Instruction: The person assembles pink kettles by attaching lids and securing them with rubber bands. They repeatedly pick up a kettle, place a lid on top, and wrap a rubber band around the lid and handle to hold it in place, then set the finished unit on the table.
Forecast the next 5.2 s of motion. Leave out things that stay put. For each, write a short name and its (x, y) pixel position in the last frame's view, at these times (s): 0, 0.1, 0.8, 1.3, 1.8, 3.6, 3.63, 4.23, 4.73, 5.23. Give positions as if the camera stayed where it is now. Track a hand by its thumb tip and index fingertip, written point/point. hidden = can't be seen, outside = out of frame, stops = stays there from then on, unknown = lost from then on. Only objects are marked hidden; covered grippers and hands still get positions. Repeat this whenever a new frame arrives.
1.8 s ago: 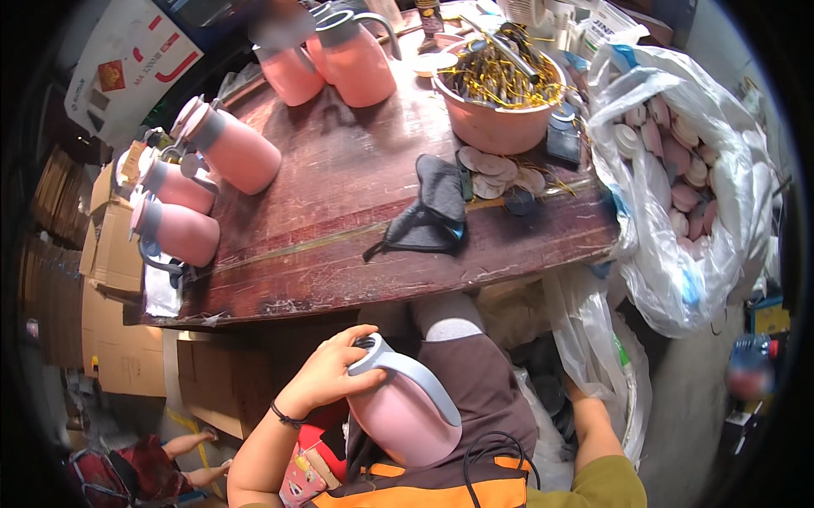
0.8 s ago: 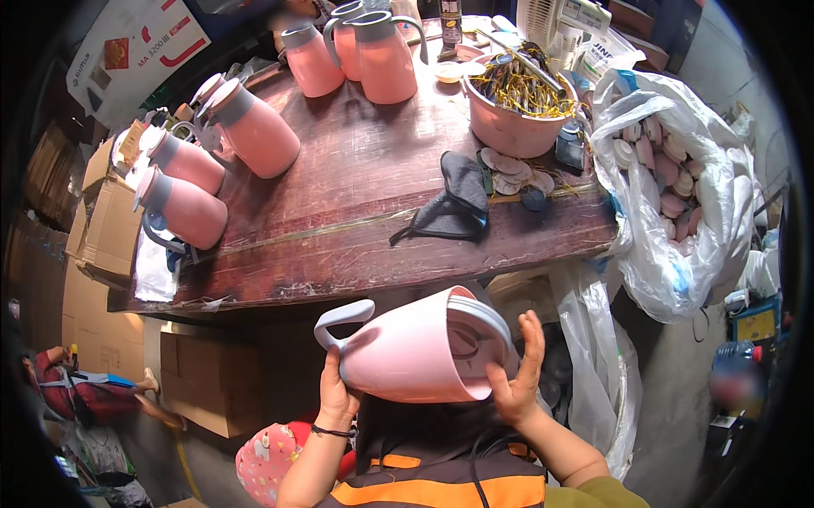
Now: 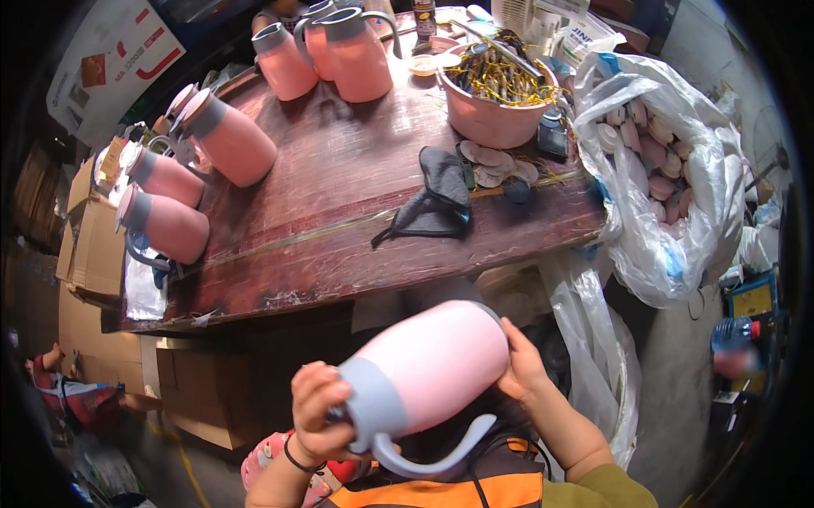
pink kettle with grey handle: (417, 371) (407, 359) (406, 364) (421, 381) (426, 369) (381, 401) (381, 402) (387, 386) stops
round pink kettle lid: hidden hidden hidden hidden hidden (438, 396) (437, 397) (443, 355) (432, 353) (448, 364)
left hand: (386, 434)/(355, 420) (361, 416)/(336, 379) (346, 417)/(335, 379) (351, 396)/(326, 365) (345, 378)/(350, 356) (402, 417)/(404, 376) (395, 418)/(397, 378) (433, 411)/(416, 394) (403, 426)/(406, 394) (396, 402)/(394, 379)
right hand: (507, 320)/(480, 319) (533, 316)/(508, 308) (507, 338)/(482, 334) (490, 316)/(469, 323) (657, 218)/(662, 207) (435, 427)/(418, 368) (436, 430)/(411, 374) (422, 380)/(425, 331) (418, 373)/(410, 335) (444, 400)/(427, 366)

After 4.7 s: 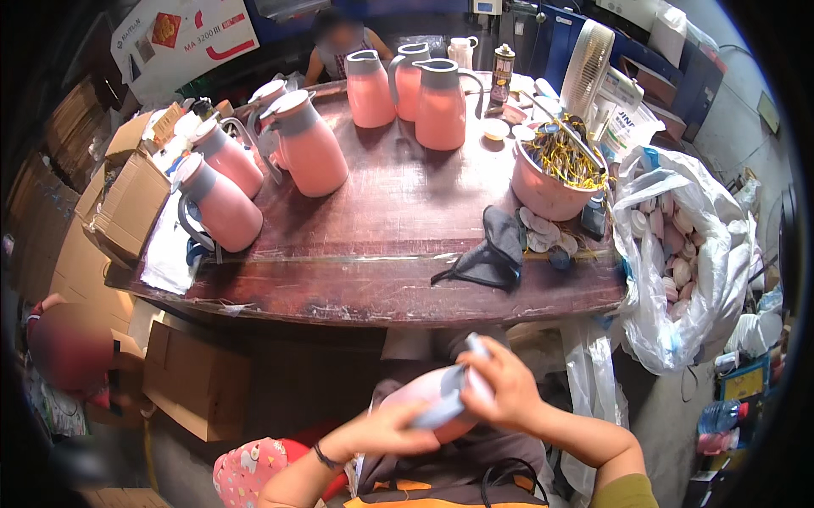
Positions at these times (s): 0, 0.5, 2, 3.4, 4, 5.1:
pink kettle with grey handle: (430, 404) (430, 403) (432, 389) (435, 387) (438, 386) (439, 396)
round pink kettle lid: (478, 381) (487, 394) (420, 326) (450, 321) (451, 321) (451, 335)
round blue tag with gold band: hidden hidden hidden (462, 385) (471, 383) (459, 403)
left hand: (435, 444)/(439, 417) (429, 423)/(430, 402) (433, 387)/(432, 373) (441, 397)/(451, 386) (436, 392)/(442, 374) (420, 405)/(441, 393)
right hand: (462, 397)/(462, 362) (475, 426)/(469, 393) (552, 242)/(554, 238) (471, 375)/(461, 381) (486, 363)/(477, 377) (469, 402)/(464, 397)

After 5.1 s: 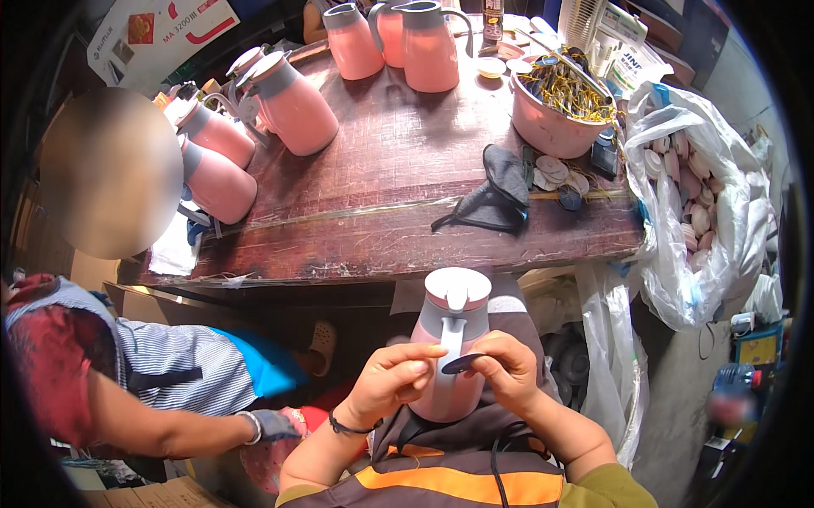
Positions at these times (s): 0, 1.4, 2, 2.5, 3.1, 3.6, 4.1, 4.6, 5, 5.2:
pink kettle with grey handle: (449, 353) (437, 358) (437, 373) (348, 222) (255, 158) stops
pink kettle with grey handle: (429, 48) (429, 48) (429, 48) (429, 48) (429, 48) (380, 119) (461, 384) (458, 381) (444, 381) (436, 371)
round pink kettle lid: (458, 286) (424, 290) (427, 319) (310, 182) (216, 120) stops
round blue tag with gold band: (463, 363) (370, 284) (442, 355) (327, 264) hidden hidden hidden hidden hidden hidden
left hand: (421, 368)/(443, 353) (371, 284)/(366, 272) (445, 365)/(441, 349) (418, 300)/(415, 280) (335, 230)/(317, 216) (333, 227)/(317, 214) (456, 329)/(436, 320) (458, 328)/(425, 323) (437, 330)/(414, 326) (405, 317)/(396, 320)
right hand: (474, 362)/(469, 356) (460, 360)/(484, 313) (465, 362)/(471, 336) (349, 246)/(355, 204) (449, 55)/(456, 33) (435, 79)/(432, 95) (486, 354)/(477, 357) (592, 331)/(596, 327) (556, 370)/(562, 365) (551, 393)/(558, 380)

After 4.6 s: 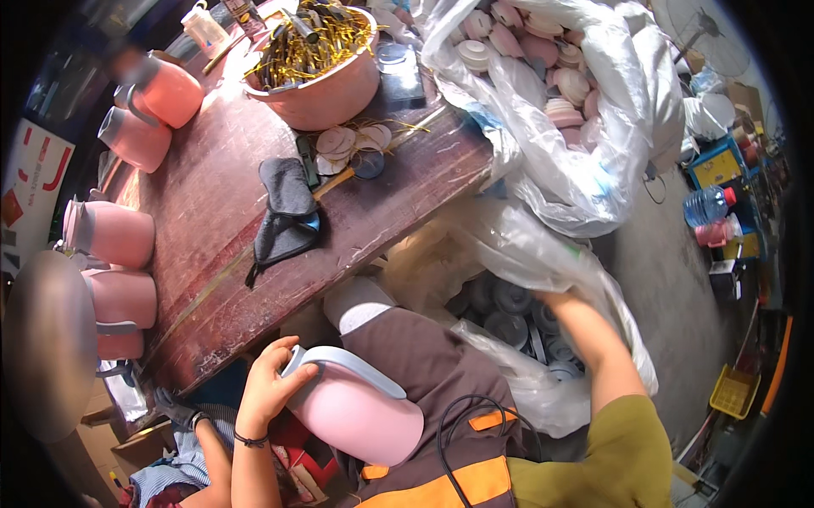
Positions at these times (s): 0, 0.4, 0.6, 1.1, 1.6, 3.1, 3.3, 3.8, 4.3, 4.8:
pink kettle with grey handle: (356, 409) (342, 415) (330, 409) (343, 368) (313, 377) (323, 389) (309, 409) (321, 434) (324, 406) (320, 448)
round grey kettle base: hidden hidden hidden (376, 351) (395, 314) hidden hidden hidden hidden hidden
round pink kettle lid: hidden hidden hidden hidden hidden (355, 371) (335, 392) (349, 454) (368, 361) (340, 439)
left hand: (315, 370)/(293, 373) (299, 381)/(290, 377) (267, 383)/(272, 381) (273, 392)/(293, 374) (255, 435)/(262, 405) (332, 422)/(318, 408) (344, 423)/(327, 410) (334, 437)/(327, 407) (387, 423)/(363, 403) (334, 427)/(332, 413)
right hand: (513, 255)/(518, 248) (503, 305)/(508, 296) (508, 332)/(509, 314) (395, 398)/(389, 337) (408, 330)/(388, 323) (376, 358)/(351, 322) (358, 411)/(321, 354) (396, 459)/(349, 459) (365, 373)/(350, 323) (374, 457)/(332, 421)

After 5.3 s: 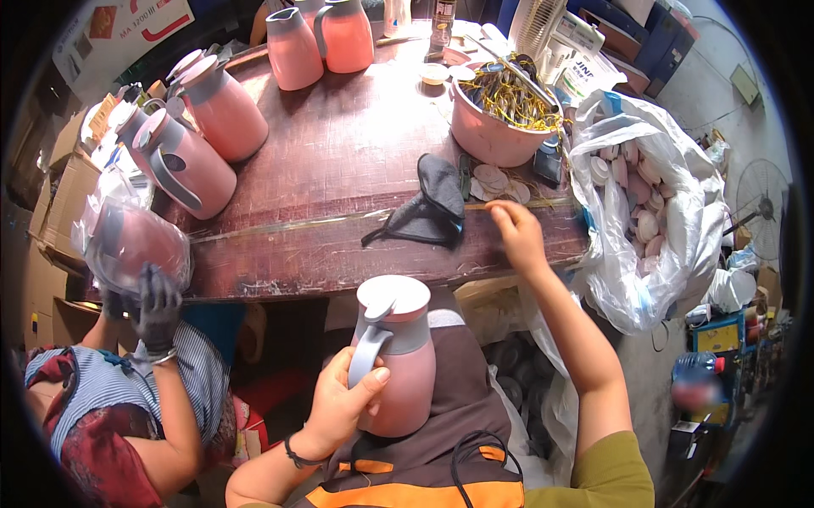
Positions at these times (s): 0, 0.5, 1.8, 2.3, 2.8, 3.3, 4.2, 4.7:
pink kettle with grey handle: (394, 362) (383, 356) (381, 367) (378, 363) (383, 366) (383, 366) (383, 391) (371, 353)
round pink kettle lid: (393, 296) (372, 287) (375, 291) (375, 290) (383, 292) (383, 292) (381, 346) (402, 326)
round blue tag with gold band: hidden hidden (397, 346) (381, 357) (403, 376) (393, 380) (362, 345) (454, 400)
left hand: (384, 373)/(380, 364) (373, 362)/(375, 352) (367, 357)/(374, 346) (348, 350)/(358, 350) (335, 379)/(354, 363) (380, 392)/(388, 378) (368, 356)/(369, 346) (350, 455)/(347, 459)
right hand: (495, 210)/(491, 206) (484, 185)/(492, 175) (400, 340)/(401, 332) (392, 369)/(385, 349) (412, 366)/(413, 384) (407, 383)/(394, 368) (430, 376)/(434, 355) (444, 364)/(466, 334)

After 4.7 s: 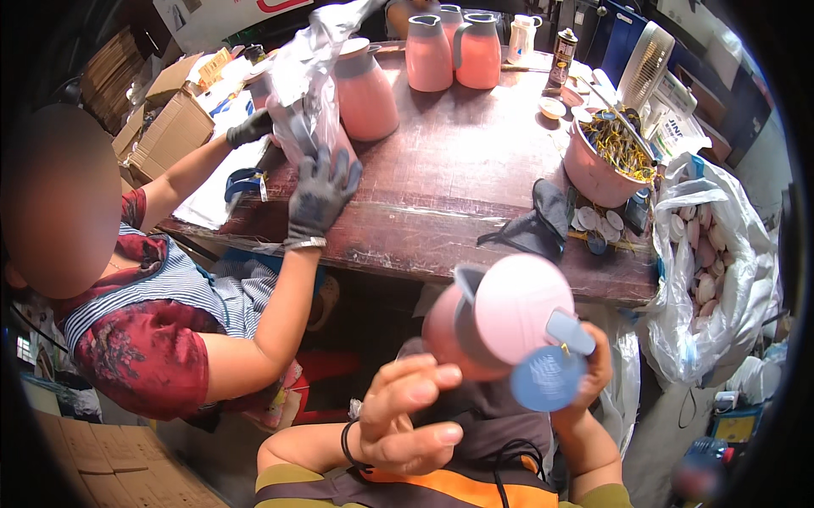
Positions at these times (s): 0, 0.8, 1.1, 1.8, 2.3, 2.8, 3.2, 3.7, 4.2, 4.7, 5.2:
pink kettle with grey handle: (490, 324) (337, 144) stops
pink kettle with grey handle: (477, 53) (477, 53) (477, 53) (471, 152) (486, 377) (481, 378) (471, 362) (467, 338) (486, 339) (489, 336) (499, 355)
round pink kettle lid: (524, 305) (319, 90) (319, 90) (319, 90) (319, 90) (319, 90) (319, 90) (319, 90) (319, 90) hidden hidden
round blue tag with gold band: (548, 377) (314, 105) (314, 105) (314, 105) (314, 105) (314, 105) (314, 105) (314, 105) (314, 105) hidden hidden
left hand: (458, 406)/(467, 402) (396, 230)/(387, 213) (396, 240)/(389, 221) (391, 233)/(386, 220) (471, 358)/(462, 319) (482, 345)/(457, 334) (440, 299)/(435, 308) (401, 311)/(426, 319) (420, 355)/(427, 319) (435, 366)/(448, 337) (466, 367)/(494, 334)
right hand: (544, 348)/(566, 326) (489, 196)/(498, 174) (459, 101)/(477, 93) (512, 173)/(509, 197) (515, 378)/(507, 384) (541, 367)/(545, 369) (544, 378)/(548, 378) (545, 384)/(559, 365) (552, 363)/(539, 357) (556, 354)/(544, 345) (691, 288)/(698, 272)

